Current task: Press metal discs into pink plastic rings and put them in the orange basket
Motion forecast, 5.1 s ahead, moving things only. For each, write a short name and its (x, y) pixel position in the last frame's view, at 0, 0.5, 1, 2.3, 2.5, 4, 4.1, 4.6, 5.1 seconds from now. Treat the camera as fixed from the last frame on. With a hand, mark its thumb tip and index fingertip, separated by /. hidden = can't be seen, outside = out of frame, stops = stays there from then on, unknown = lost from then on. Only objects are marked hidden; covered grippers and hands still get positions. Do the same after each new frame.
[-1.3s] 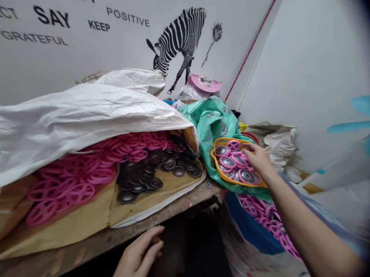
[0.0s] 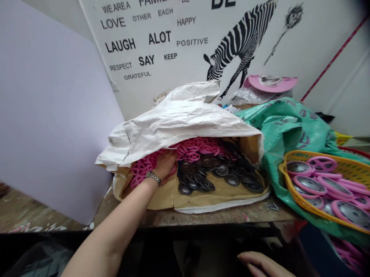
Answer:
pink plastic ring: hidden (177, 171) (198, 216) (193, 222) (195, 223) (205, 220) (208, 223) (216, 234) (214, 235)
metal disc: hidden hidden hidden (212, 184) (212, 184) (208, 222) (210, 226) (216, 237) (215, 237)
left hand: (175, 160)/(176, 159) (177, 176)/(178, 176) (190, 231)/(193, 215) (196, 220)/(196, 215) (198, 220)/(198, 215) (208, 223)/(208, 214) (210, 226)/(212, 217) (214, 234)/(216, 237) (217, 243)/(215, 227)

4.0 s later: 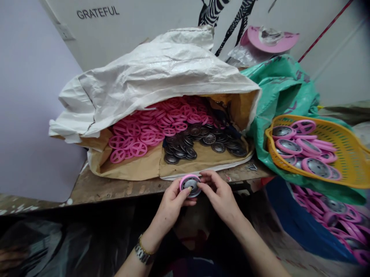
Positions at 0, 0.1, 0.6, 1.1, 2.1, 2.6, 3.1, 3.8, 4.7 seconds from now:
pink plastic ring: (190, 185) (192, 187) (199, 195) (198, 197) (261, 181) (318, 162) hidden hidden hidden
metal disc: (192, 187) (194, 190) (199, 198) (199, 198) (261, 182) (318, 162) hidden hidden hidden
left hand: (192, 187)/(193, 180) (194, 190)/(196, 182) (198, 196)/(200, 198) (200, 203)/(198, 190) (214, 216)/(208, 197) (212, 217)/(212, 207) (171, 160)/(174, 152) (164, 135)/(168, 134) (169, 134)/(169, 131)
right hand: (199, 183)/(199, 175) (198, 187)/(195, 179) (202, 193)/(202, 197) (202, 200)/(199, 195) (272, 183)/(265, 175) (325, 143)/(326, 137) (251, 194)/(242, 187) (216, 221)/(208, 219) (203, 222)/(195, 221)

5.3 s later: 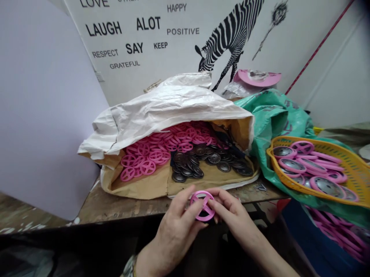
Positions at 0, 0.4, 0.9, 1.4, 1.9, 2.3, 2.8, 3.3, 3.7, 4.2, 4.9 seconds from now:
pink plastic ring: (203, 205) (189, 220) (189, 234) (189, 231) (198, 222) (207, 233) (209, 233) (213, 236) (208, 235) (214, 243) (219, 247)
metal disc: hidden hidden hidden (202, 154) (215, 198) (214, 227) (212, 235) (214, 239) (231, 231) (224, 241) (221, 251)
left hand: (200, 219)/(206, 201) (191, 219)/(192, 217) (190, 230)/(191, 233) (192, 229)/(192, 226) (201, 223)/(201, 218) (207, 228)/(211, 229) (212, 237)/(212, 229) (217, 240)/(214, 234) (206, 236)/(209, 238) (220, 261)/(211, 231) (219, 249)/(220, 246)
right hand: (206, 199)/(200, 195) (202, 170)/(198, 169) (195, 161)/(195, 161) (205, 153)/(203, 153) (220, 198)/(220, 196) (230, 231)/(218, 229) (227, 237)/(216, 221) (216, 242)/(221, 242) (235, 234)/(231, 230) (226, 238)/(227, 240) (222, 244)/(219, 245)

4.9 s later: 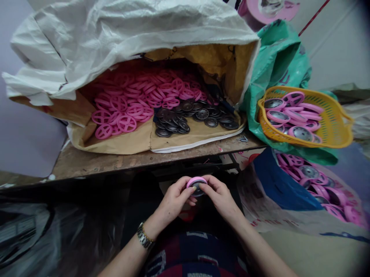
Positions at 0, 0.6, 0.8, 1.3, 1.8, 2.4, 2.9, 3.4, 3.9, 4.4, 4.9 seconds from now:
pink plastic ring: (197, 185) (199, 185) (199, 181) (236, 160) (307, 106) hidden hidden hidden hidden hidden hidden
metal disc: (198, 189) (200, 186) (199, 182) (236, 160) hidden hidden hidden hidden hidden hidden hidden
pink plastic ring: hidden hidden hidden hidden hidden hidden hidden (180, 164) (168, 171) (170, 170) (174, 169)
left hand: (196, 187)/(198, 185) (202, 185)/(202, 184) (201, 187)/(202, 178) (209, 184)/(202, 167) (200, 190)/(206, 184) (138, 118)/(138, 110) (137, 113)/(133, 108) (178, 174)/(182, 155) (172, 169)/(172, 165) (172, 171)/(171, 166) (165, 174)/(174, 171)
right hand: (199, 183)/(197, 185) (202, 180)/(201, 183) (201, 185)/(202, 183) (240, 161)/(237, 155) (298, 102)/(304, 95) (232, 170)/(225, 164) unknown

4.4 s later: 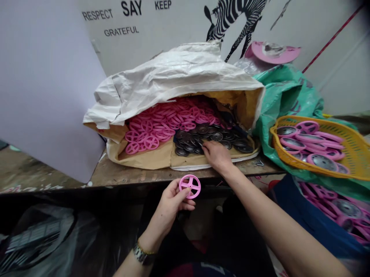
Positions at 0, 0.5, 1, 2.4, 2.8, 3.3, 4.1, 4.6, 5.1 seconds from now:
pink plastic ring: (190, 186) (194, 185) (205, 194) (210, 196) (223, 191) (329, 124) hidden hidden hidden
metal disc: hidden (215, 168) (210, 189) (210, 196) (223, 192) hidden hidden hidden hidden
metal disc: hidden hidden hidden hidden hidden hidden hidden (210, 135) (213, 145)
left hand: (193, 187)/(190, 182) (186, 189)/(194, 187) (204, 204)/(203, 188) (212, 201)/(211, 193) (223, 198)/(217, 185) (221, 212)/(218, 201) (213, 217)/(216, 208) (205, 205)/(209, 199) (199, 154)/(203, 148)
right hand: (203, 148)/(202, 148) (219, 166)/(218, 170) (214, 186)/(215, 190) (215, 199)/(211, 195) (230, 191)/(226, 186) (323, 118)/(332, 114) (214, 135)/(210, 132) (213, 131)/(210, 131) (214, 145)/(212, 143)

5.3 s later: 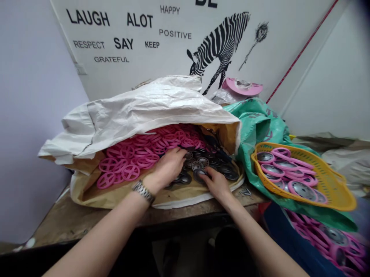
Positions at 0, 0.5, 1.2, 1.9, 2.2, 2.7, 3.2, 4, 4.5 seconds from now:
metal disc: (201, 173) (202, 174) (217, 165) (207, 200) (209, 210) (209, 210) (240, 206) (286, 160) (286, 160)
pink plastic ring: hidden hidden (195, 157) (206, 197) (209, 206) (210, 209) (240, 206) (286, 161) (286, 161)
left hand: (183, 159)/(187, 155) (191, 145)/(190, 143) (195, 157)/(191, 161) (204, 197)/(204, 196) (205, 206)/(208, 205) (210, 216)/(210, 203) (221, 223)/(218, 202) (194, 155)/(194, 152) (196, 147)/(192, 145)
right hand: (201, 174)/(200, 175) (203, 174)/(202, 176) (218, 166)/(216, 169) (208, 198)/(204, 191) (210, 206)/(207, 205) (210, 208)/(209, 208) (239, 202)/(237, 201) (237, 198)/(230, 195) (224, 203)/(217, 202)

